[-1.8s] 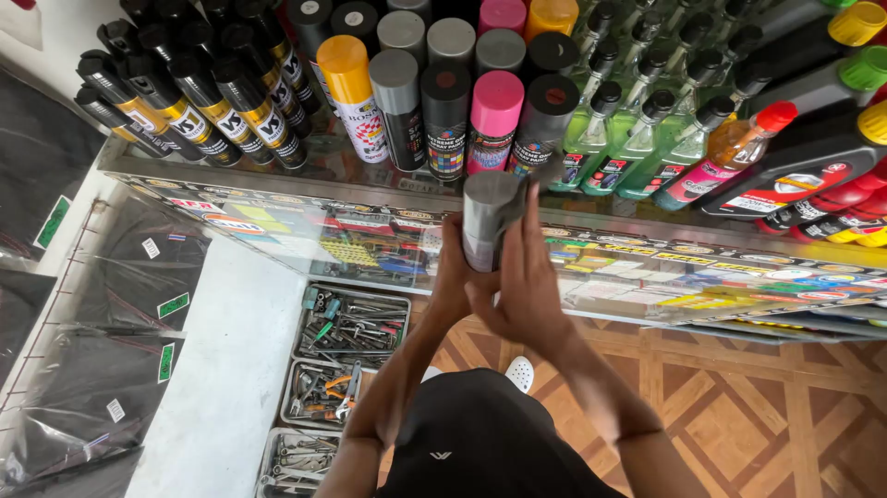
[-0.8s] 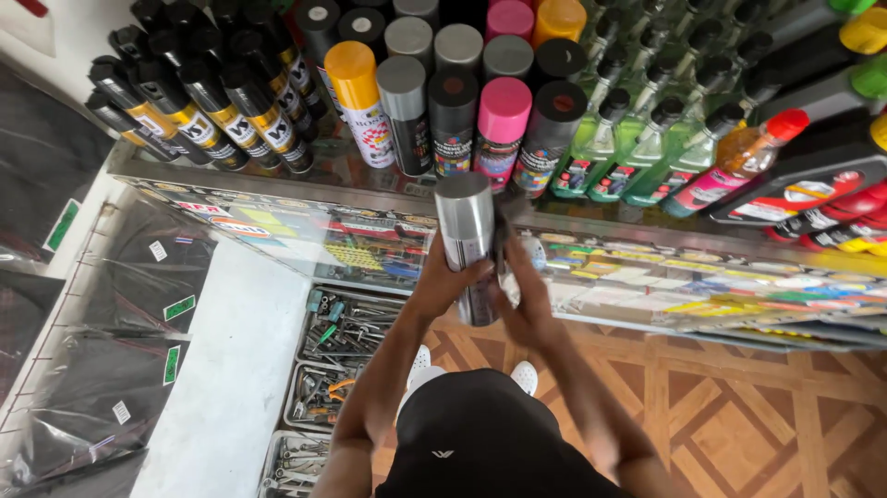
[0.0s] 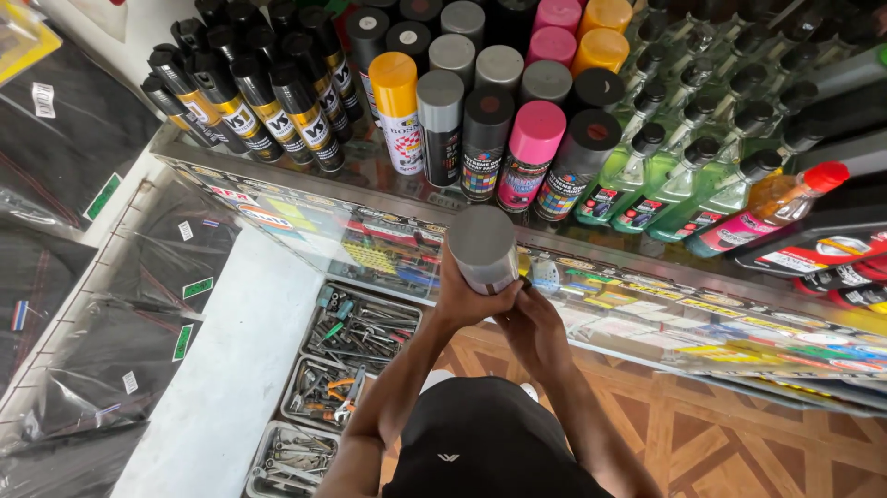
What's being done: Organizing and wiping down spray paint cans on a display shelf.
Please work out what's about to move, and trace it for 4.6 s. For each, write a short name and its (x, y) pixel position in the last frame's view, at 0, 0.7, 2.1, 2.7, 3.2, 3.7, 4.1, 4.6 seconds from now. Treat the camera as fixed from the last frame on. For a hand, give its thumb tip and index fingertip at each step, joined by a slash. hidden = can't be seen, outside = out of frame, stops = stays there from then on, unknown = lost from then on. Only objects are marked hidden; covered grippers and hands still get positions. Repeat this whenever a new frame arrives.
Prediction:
white spray can with gray cap: (484, 253) (486, 218) outside outside outside (528, 30) (521, 45) (519, 56)
dark wiping cloth: (518, 288) (636, 293) hidden hidden hidden hidden hidden hidden
left hand: (521, 286)/(482, 231) (535, 251)/(487, 189) outside outside outside (521, 46)/outside (508, 59)/outside (504, 67)/outside
right hand: (521, 294)/(507, 276) (631, 299)/(633, 306) unknown

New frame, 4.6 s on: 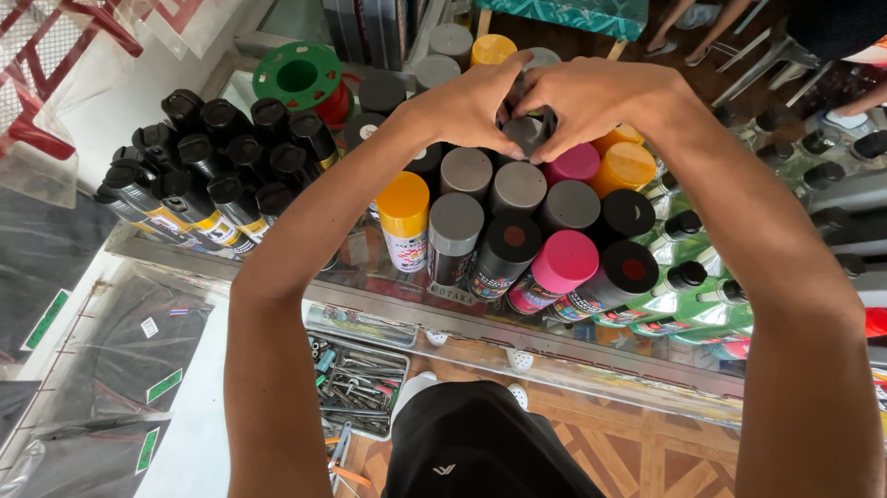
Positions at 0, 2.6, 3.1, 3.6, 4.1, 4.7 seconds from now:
white spray can with gray cap: (523, 137) (541, 157) (541, 157) hidden hidden hidden
black spray can with glossy cap: hidden (522, 124) (495, 222) (524, 383) (600, 445) (559, 417)
dark wiping cloth: hidden hidden (682, 210) (586, 473) (679, 485) (583, 466)
left hand: (512, 158)/(532, 58) (562, 79)/(556, 85) (508, 208)/(479, 144) (521, 397)/(515, 349) (602, 448)/(601, 408) (553, 418)/(557, 381)
right hand: (542, 163)/(524, 123) (667, 95)/(715, 128) (700, 181)/(709, 143) (603, 447)/(583, 432) outside/(694, 455) outside/(585, 422)

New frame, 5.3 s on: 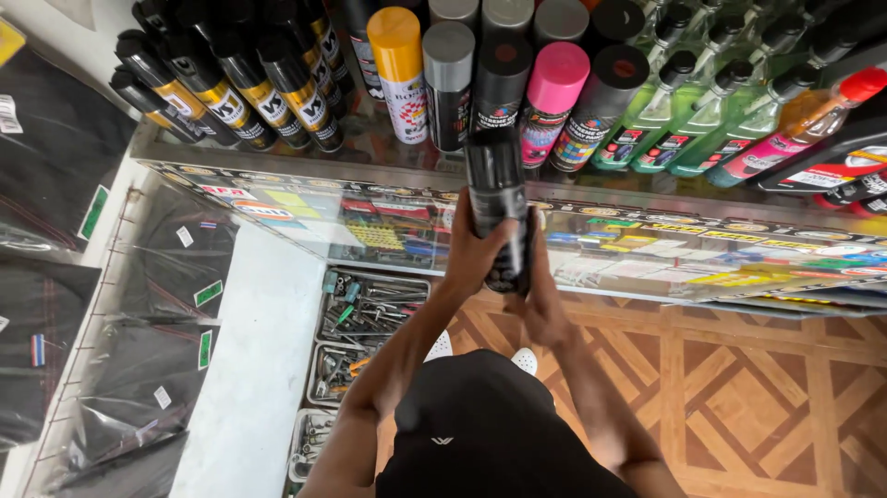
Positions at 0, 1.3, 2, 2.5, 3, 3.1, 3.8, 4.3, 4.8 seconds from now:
black spray can with glossy cap: (499, 210) (602, 202) (624, 217) (592, 219) (585, 219) (579, 213) (570, 214) (565, 210) (579, 211)
dark wiping cloth: (528, 252) hidden hidden hidden hidden hidden (590, 310) (589, 286) (605, 292)
left hand: (512, 215)/(497, 185) (624, 225)/(605, 183) (635, 239)/(619, 196) (596, 233)/(588, 199) (603, 240)/(585, 216) (587, 228)/(576, 201) (581, 224)/(560, 189) (591, 224)/(573, 195) (612, 226)/(584, 192)
right hand: (505, 295)/(537, 220) (593, 285)/(638, 212) (607, 272)/(674, 192) (575, 273)/(627, 190) (573, 286)/(624, 202) (554, 304)/(593, 228) (574, 297)/(607, 224) (566, 300)/(600, 227) (578, 303)/(609, 230)

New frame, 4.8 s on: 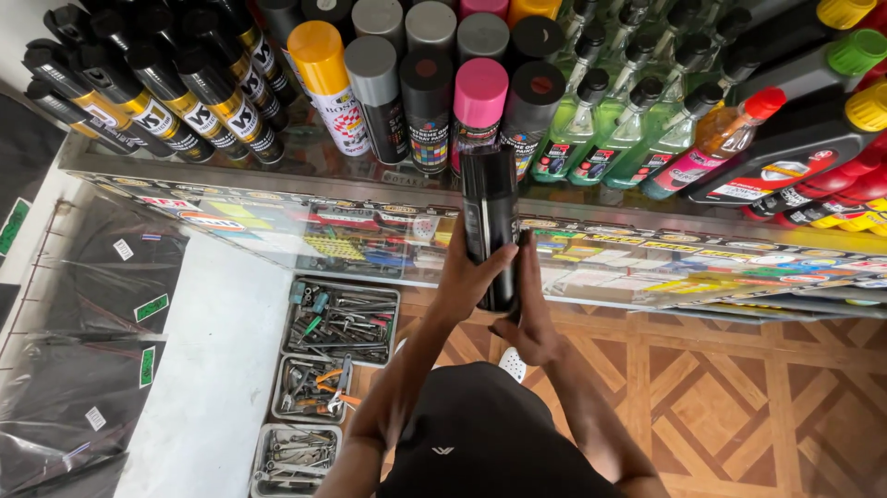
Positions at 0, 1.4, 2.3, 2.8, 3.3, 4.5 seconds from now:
black spray can with glossy cap: (491, 227) (503, 226) (492, 227) (482, 224) (484, 228) (518, 294)
dark wiping cloth: (514, 307) hidden (515, 298) (522, 295) (531, 304) (535, 248)
left hand: (519, 242)/(498, 208) (524, 249)/(511, 219) (523, 262)/(499, 222) (515, 259)/(491, 223) (519, 261)/(493, 223) (543, 326)/(513, 279)
right hand: (490, 318)/(518, 246) (489, 303)/(521, 227) (522, 298)/(519, 272) (520, 307)/(517, 265) (544, 307)/(548, 276) (523, 289)/(511, 261)

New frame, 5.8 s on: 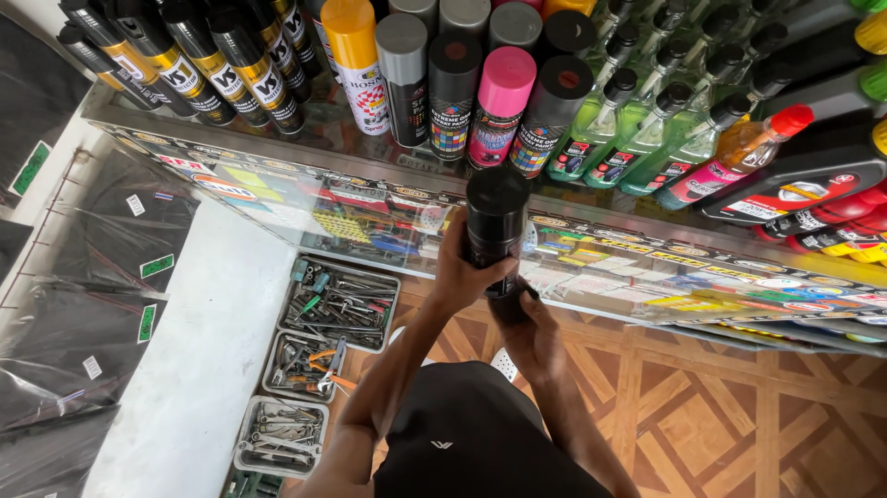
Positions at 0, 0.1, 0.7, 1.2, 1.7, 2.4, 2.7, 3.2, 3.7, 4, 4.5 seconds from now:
black spray can with glossy cap: (496, 228) (499, 226) (488, 226) (496, 226) (493, 226) (547, 226) (543, 223) (539, 219) (507, 218) (521, 208) (493, 210)
dark wiping cloth: (510, 303) (516, 300) (505, 298) (511, 298) (525, 279) (501, 254) (498, 250) (499, 248) hidden hidden hidden
left hand: (519, 263)/(490, 215) (521, 260)/(498, 212) (514, 250)/(485, 205) (526, 255)/(491, 204) (519, 254)/(491, 192) (371, 344)/(376, 338) (374, 433)/(396, 431) (367, 451)/(393, 436) (545, 268)/(481, 197) (560, 236)/(510, 194) (525, 235)/(483, 200)
right hand: (523, 292)/(514, 277) (525, 290)/(517, 276) (515, 280)/(506, 266) (510, 281)/(507, 262) (492, 298)/(525, 248) (485, 277)/(516, 246) (497, 276)/(512, 238) (498, 276)/(515, 235) (486, 262)/(522, 231) (494, 266)/(527, 247) (494, 275)/(516, 238)

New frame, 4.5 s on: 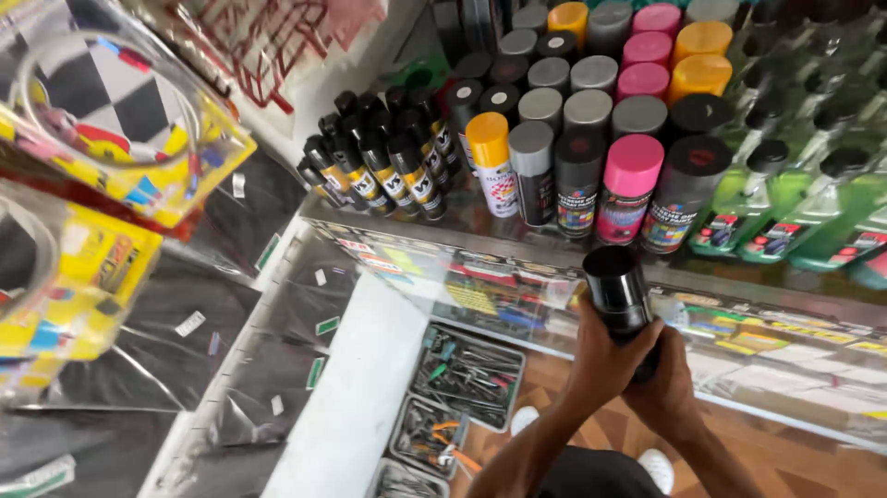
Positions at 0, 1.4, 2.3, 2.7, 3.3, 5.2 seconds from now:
black spray can with glossy cap: (619, 304) (615, 309) (587, 275) (589, 266) (554, 309) hidden
dark wiping cloth: hidden hidden (653, 358) (682, 292) (569, 277) hidden
left hand: (655, 331)/(608, 294) (630, 330)/(608, 288) (616, 301)/(596, 267) (614, 290)/(588, 246) (575, 333)/(554, 273) unknown
right hand: (624, 370)/(647, 333) (603, 372)/(633, 284) (655, 346)/(651, 319) (689, 296)/(697, 257) (539, 320)/(544, 267) unknown

